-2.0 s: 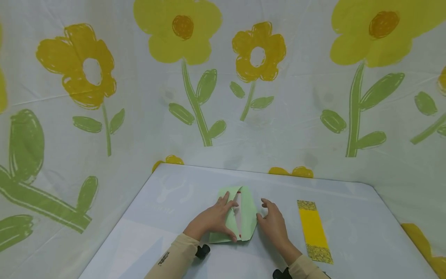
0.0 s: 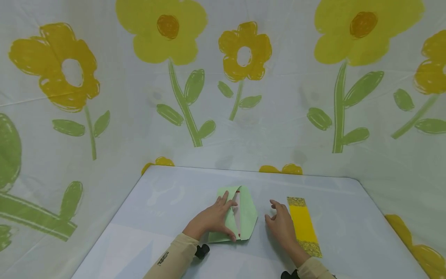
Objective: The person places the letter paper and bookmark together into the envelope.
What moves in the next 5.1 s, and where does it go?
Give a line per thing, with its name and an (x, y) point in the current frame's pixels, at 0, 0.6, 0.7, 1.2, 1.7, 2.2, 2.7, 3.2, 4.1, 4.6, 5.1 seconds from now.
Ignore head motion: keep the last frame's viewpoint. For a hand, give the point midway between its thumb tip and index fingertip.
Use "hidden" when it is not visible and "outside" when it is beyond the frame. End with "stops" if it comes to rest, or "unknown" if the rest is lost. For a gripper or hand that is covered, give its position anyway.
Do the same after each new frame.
right hand: (268, 209) (276, 211) (278, 211) (288, 213) (294, 215) (301, 217) (302, 218) (302, 218) (301, 219) (303, 218) (306, 218)

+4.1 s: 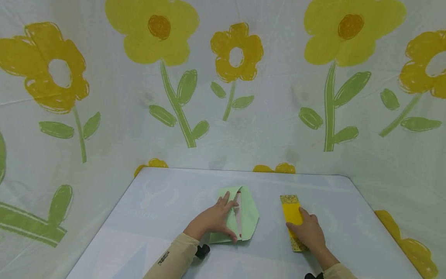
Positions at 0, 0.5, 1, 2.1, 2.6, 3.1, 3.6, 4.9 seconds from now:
yellow bookmark with patterned ends: (293, 222) (294, 222) (294, 222) (294, 220) (294, 219) (292, 218) hidden (285, 216)

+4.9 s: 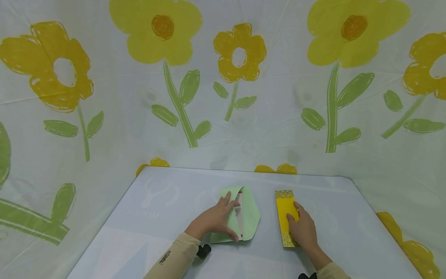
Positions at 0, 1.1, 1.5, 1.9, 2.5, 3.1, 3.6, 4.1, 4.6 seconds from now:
yellow bookmark with patterned ends: (287, 217) (284, 217) (282, 216) (280, 217) (277, 217) (274, 217) (272, 217) (268, 216) (266, 217)
right hand: (292, 211) (290, 210) (287, 209) (285, 210) (281, 209) (278, 209) (276, 209) (273, 208) (271, 208)

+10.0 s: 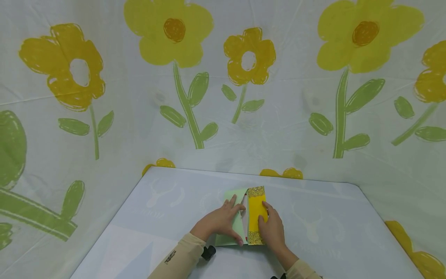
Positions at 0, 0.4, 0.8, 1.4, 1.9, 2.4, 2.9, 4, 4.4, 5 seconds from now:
yellow bookmark with patterned ends: (258, 215) (257, 215) (257, 216) (254, 216) (254, 216) (253, 216) (250, 216) (249, 217) (247, 217) (246, 214)
right hand: (262, 210) (262, 211) (261, 211) (258, 212) (259, 211) (259, 211) (254, 212) (251, 210) (249, 210) (246, 212)

